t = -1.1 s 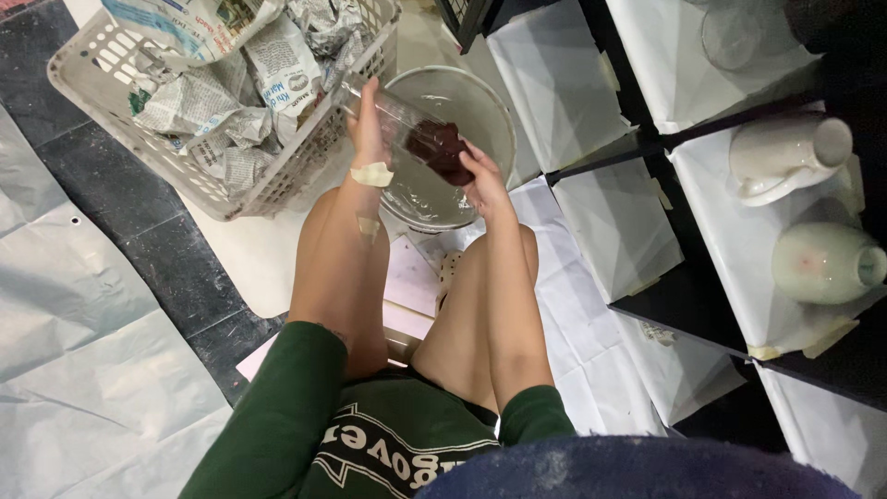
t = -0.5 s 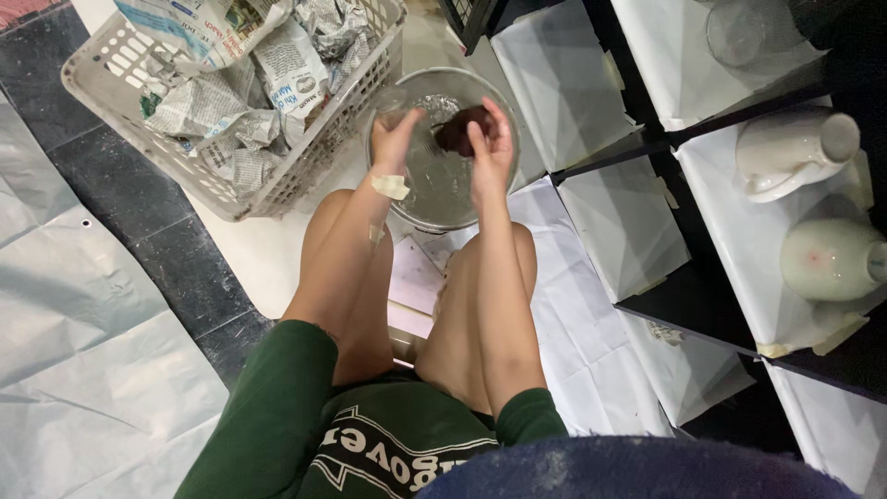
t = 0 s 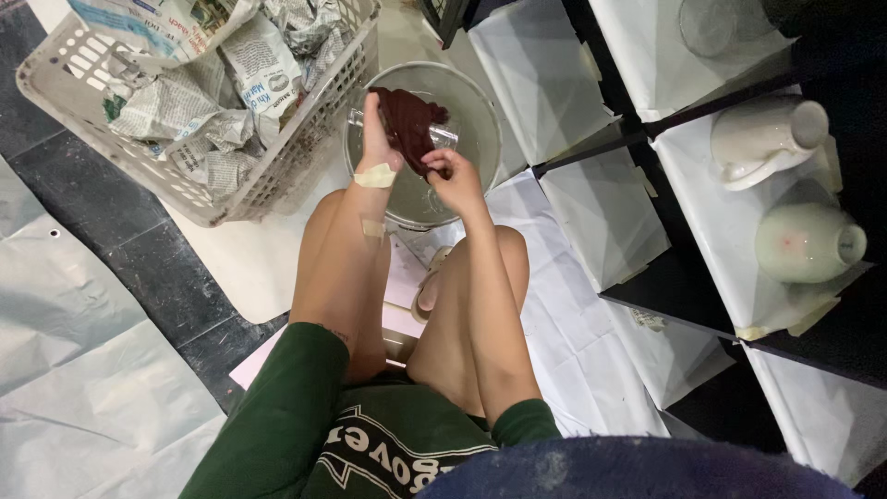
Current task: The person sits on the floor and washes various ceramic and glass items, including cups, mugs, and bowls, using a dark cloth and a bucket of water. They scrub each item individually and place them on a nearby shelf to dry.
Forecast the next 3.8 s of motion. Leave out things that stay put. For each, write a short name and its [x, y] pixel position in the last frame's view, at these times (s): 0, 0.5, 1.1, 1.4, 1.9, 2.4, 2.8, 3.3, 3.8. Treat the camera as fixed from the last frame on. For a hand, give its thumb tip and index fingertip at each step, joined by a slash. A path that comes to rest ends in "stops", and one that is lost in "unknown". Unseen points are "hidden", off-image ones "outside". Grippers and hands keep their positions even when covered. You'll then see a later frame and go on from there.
clear drinking glass: [402, 132] [406, 112] [421, 122] [416, 116] [416, 121] [433, 136] [412, 113] [430, 131] [415, 127]
dark maroon cloth: [410, 125] [425, 127] [439, 143] [450, 141] [451, 154] [461, 174] [464, 151] [479, 155] [474, 154]
left hand: [370, 95]/[398, 96] [404, 91]/[410, 87] [439, 127]/[437, 112] [396, 95]/[401, 89] [426, 103]/[424, 105] [428, 112]/[427, 104] [422, 102]/[396, 85] [443, 125]/[431, 100] [423, 110]/[419, 108]
right hand: [429, 174]/[426, 159] [417, 155]/[453, 111] [415, 167]/[455, 118] [449, 141]/[457, 123] [474, 137]/[456, 133] [488, 159]/[473, 146] [488, 144]/[466, 130] [490, 141]/[477, 134] [481, 146]/[474, 138]

